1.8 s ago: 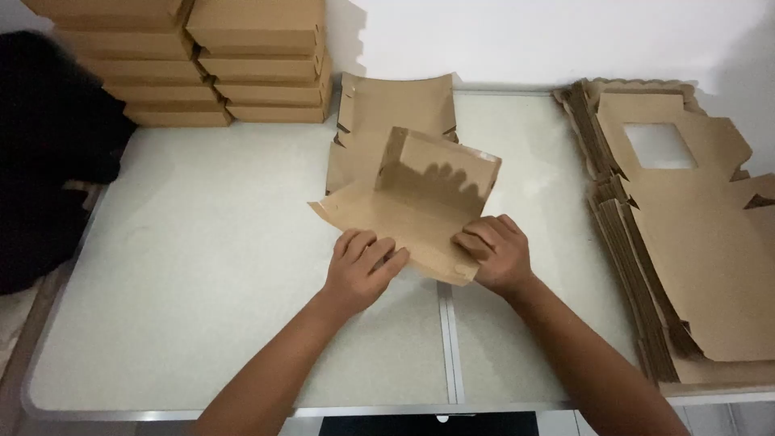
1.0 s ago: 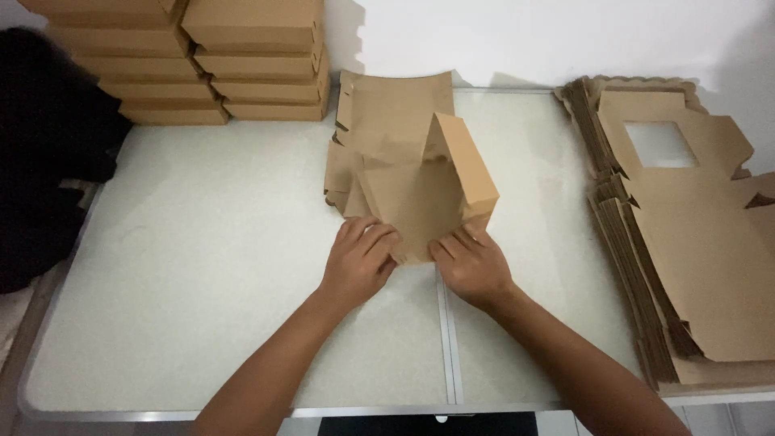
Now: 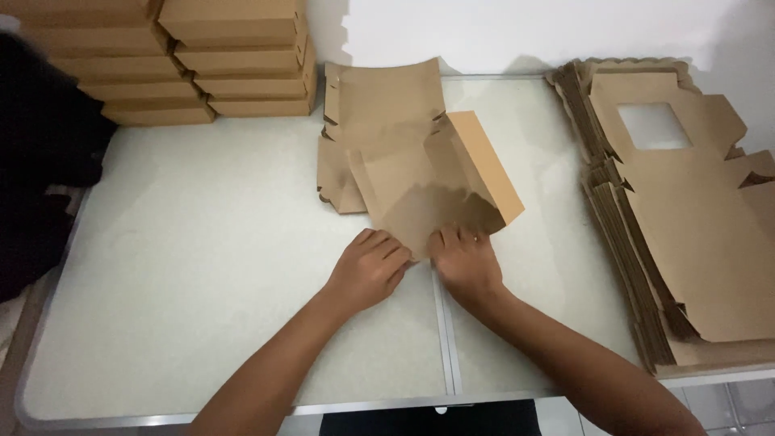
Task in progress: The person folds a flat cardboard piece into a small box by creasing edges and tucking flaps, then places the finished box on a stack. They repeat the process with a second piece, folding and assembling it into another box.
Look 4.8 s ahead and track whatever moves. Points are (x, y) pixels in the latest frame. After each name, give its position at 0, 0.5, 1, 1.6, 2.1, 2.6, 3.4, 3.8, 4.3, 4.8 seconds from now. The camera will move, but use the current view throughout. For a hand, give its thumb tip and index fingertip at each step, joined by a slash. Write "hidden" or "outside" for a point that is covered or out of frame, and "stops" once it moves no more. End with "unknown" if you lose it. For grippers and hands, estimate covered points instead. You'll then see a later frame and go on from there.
brown cardboard box with hinged lid: (436, 188) (449, 184) (442, 177) (457, 185) (457, 187) (442, 174) (441, 170) (439, 170) (436, 170) (432, 173)
left hand: (406, 259)/(408, 261) (394, 249)/(394, 246) (388, 244)/(390, 241) (397, 250)/(406, 237) (387, 233)/(397, 225) (368, 225)/(359, 197) (383, 225)/(389, 213) (385, 227)/(390, 216) (395, 232)/(404, 219) (390, 234)/(399, 223)
right hand: (443, 247)/(444, 244) (438, 246)/(442, 250) (417, 251)/(414, 242) (415, 225)/(411, 244) (414, 253)/(398, 248) (424, 230)/(408, 222) (425, 227)/(416, 217) (429, 217)/(424, 219) (425, 220)/(422, 227) (427, 225)/(423, 230)

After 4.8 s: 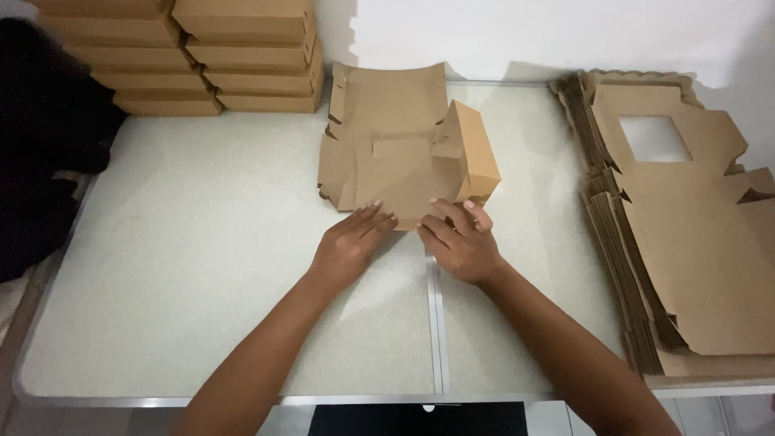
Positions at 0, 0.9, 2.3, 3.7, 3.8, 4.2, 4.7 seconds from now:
brown cardboard box with hinged lid: (430, 173) (422, 180) (353, 169) (374, 189) (375, 189) (372, 182) (364, 176)
left hand: (386, 231)/(395, 221) (405, 242)/(408, 237) (380, 215)/(386, 194) (422, 288)/(407, 234) (419, 282)/(404, 230) (406, 263)/(398, 222) (388, 238)/(383, 229)
right hand: (422, 225)/(419, 229) (414, 238)/(410, 242) (420, 239)/(421, 224) (428, 248)/(439, 228) (434, 246)/(446, 228) (451, 231)/(458, 217) (471, 214)/(472, 207)

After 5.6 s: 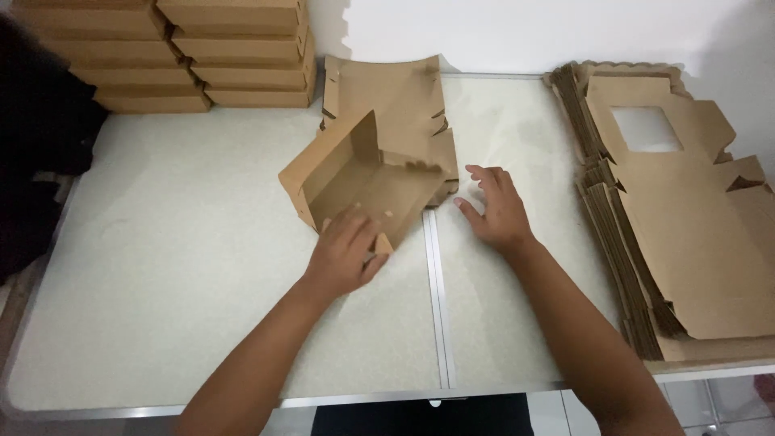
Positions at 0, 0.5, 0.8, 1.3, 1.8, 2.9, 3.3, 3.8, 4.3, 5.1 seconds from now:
brown cardboard box with hinged lid: (360, 184) (376, 213) (378, 209) (378, 203) (372, 196) (383, 196) (384, 194) (378, 181) (386, 176) (375, 177)
left hand: (392, 251)/(382, 222) (417, 297)/(418, 265) (414, 300)/(431, 251) (409, 288)/(419, 243) (402, 269)/(403, 238) (364, 233)/(390, 230) (369, 236)/(370, 251) (376, 233)/(374, 242) (357, 213)/(354, 201) (412, 251)/(411, 246)
right hand: (461, 201)/(467, 171) (467, 201)/(460, 184) (476, 193)/(469, 196) (456, 196)/(461, 202) (451, 203)/(454, 201) (447, 207)/(451, 213) (446, 199)/(454, 215) (439, 205)/(450, 209) (433, 219)/(450, 232) (422, 246)/(418, 245)

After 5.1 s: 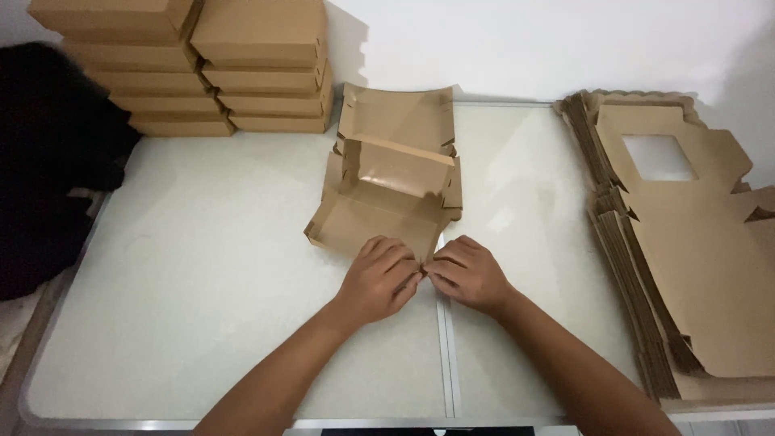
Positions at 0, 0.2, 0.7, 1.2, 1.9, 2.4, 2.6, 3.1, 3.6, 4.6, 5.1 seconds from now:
brown cardboard box with hinged lid: (385, 201) (387, 201) (393, 212) (396, 222) (410, 212) (416, 211) (431, 222) (430, 227) (415, 215) (424, 232) (425, 222)
left hand: (420, 276)/(419, 270) (421, 276)/(421, 263) (426, 287)/(429, 266) (426, 291)/(436, 272) (417, 276)/(431, 268) (417, 272)/(424, 268) (425, 289)/(426, 287) (420, 297)/(422, 298) (402, 271)/(404, 282) (383, 246)/(367, 232) (385, 255)/(374, 243)
right hand: (430, 270)/(426, 269) (428, 271)/(429, 269) (430, 274)/(434, 275) (432, 283)/(438, 281) (433, 283)/(433, 279) (433, 283)/(429, 283) (433, 301)/(434, 302) (419, 308)/(421, 304) (436, 307)/(416, 303) (483, 304)/(477, 288) (484, 262)/(475, 251)

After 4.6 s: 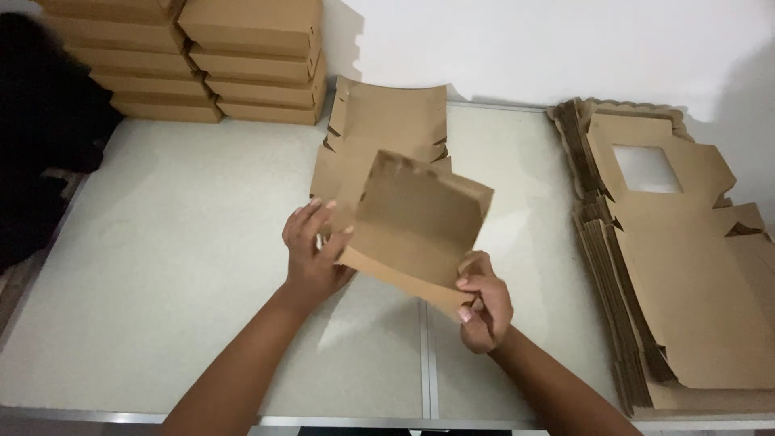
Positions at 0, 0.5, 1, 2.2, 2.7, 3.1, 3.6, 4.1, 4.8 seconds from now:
brown cardboard box with hinged lid: (409, 233) (411, 222) (416, 192) (413, 194) (424, 189) stops
left hand: (367, 244)/(351, 230) (369, 253)/(357, 241) (344, 237)/(336, 234) (345, 230)/(346, 232) (376, 252)/(377, 250) (387, 258)/(384, 260) (383, 258)/(388, 263) stops
right hand: (464, 308)/(459, 291) (468, 265)/(459, 254) (469, 263)/(468, 268) (446, 255)/(436, 257) (405, 264)/(396, 259) (401, 266)/(391, 261) (404, 264)/(392, 254) (408, 263)/(396, 253) (408, 262)/(397, 249)

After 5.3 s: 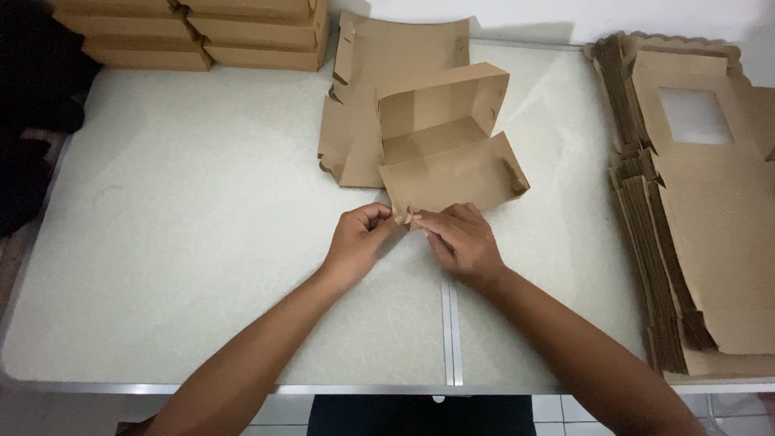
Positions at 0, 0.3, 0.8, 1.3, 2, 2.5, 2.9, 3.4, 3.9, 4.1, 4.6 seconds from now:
brown cardboard box with hinged lid: (451, 147) (450, 147) (451, 147) (447, 149) (443, 151) (449, 157) (451, 154) (434, 163) (431, 165) (429, 163) (412, 159)
left hand: (401, 220)/(405, 227) (401, 218)/(405, 228) (404, 216)/(406, 228) (398, 217)/(395, 238) (401, 217)/(398, 237) (412, 233)/(410, 248) (411, 236)/(406, 215) (415, 243)/(420, 238) (419, 248)/(422, 247) (419, 247)/(422, 247) (364, 214)/(375, 220)
right hand: (429, 226)/(415, 216) (428, 229)/(415, 221) (426, 232)/(410, 223) (419, 236)/(407, 228) (414, 242)/(407, 232) (414, 243)/(421, 238) (422, 238)/(425, 238) (421, 246)/(418, 248) (424, 255)/(417, 252) (426, 254)/(418, 253) (453, 208)/(478, 165)

